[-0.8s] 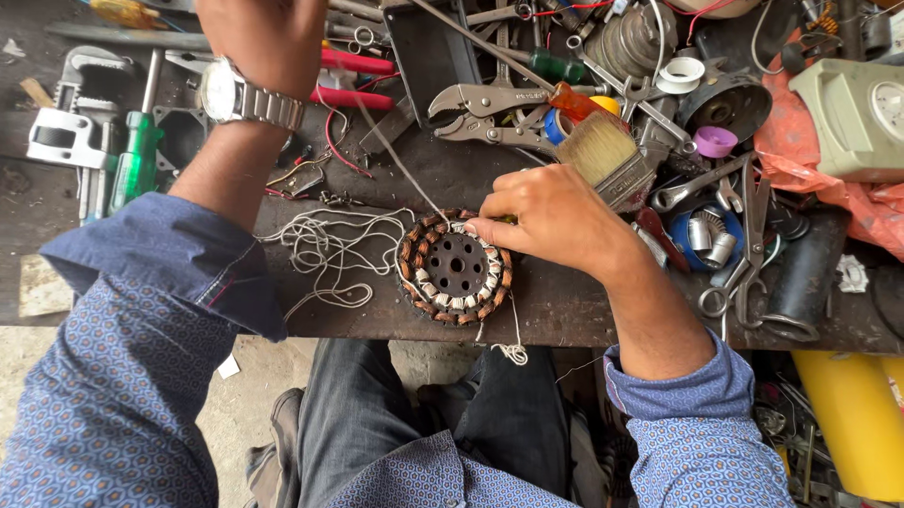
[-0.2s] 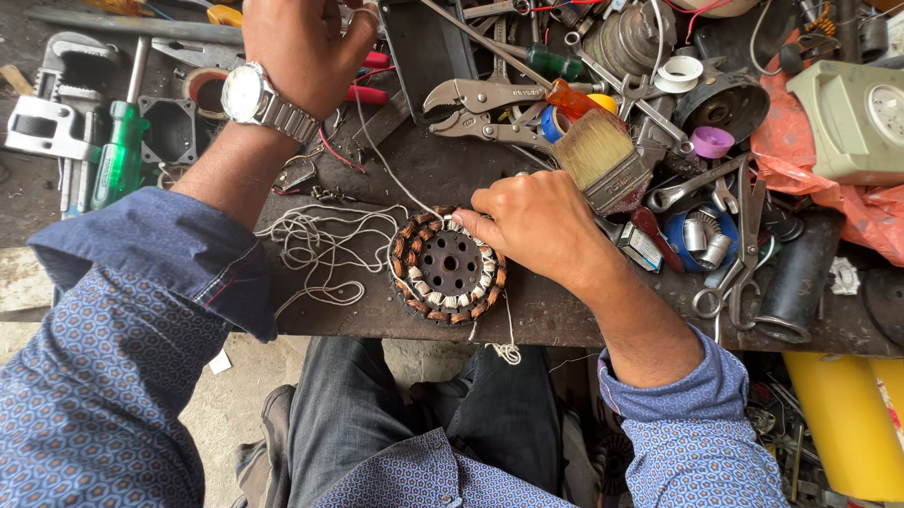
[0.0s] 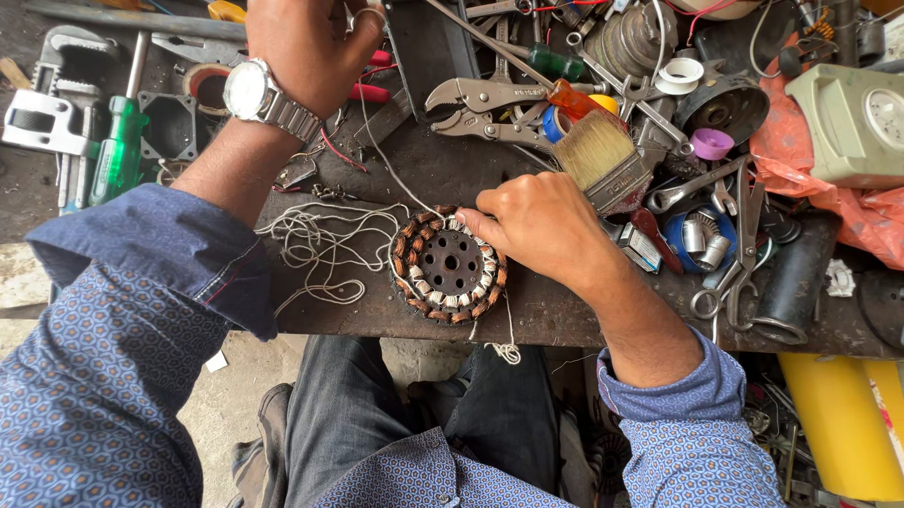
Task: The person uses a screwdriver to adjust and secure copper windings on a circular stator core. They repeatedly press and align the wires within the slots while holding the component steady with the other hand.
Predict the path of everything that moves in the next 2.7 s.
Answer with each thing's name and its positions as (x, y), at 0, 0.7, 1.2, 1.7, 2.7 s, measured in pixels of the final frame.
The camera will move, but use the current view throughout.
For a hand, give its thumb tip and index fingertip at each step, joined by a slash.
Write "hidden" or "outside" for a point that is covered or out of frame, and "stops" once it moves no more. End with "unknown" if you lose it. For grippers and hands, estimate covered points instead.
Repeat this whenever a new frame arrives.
left hand: (363, 19)/(354, 22) (376, 30)/(365, 40) (399, 55)/(373, 59) (410, 83)/(393, 79) (416, 93)/(395, 89)
right hand: (458, 220)/(494, 222) (448, 231)/(487, 224) (443, 215)/(461, 190) (447, 202)/(471, 189) (447, 181)/(485, 199)

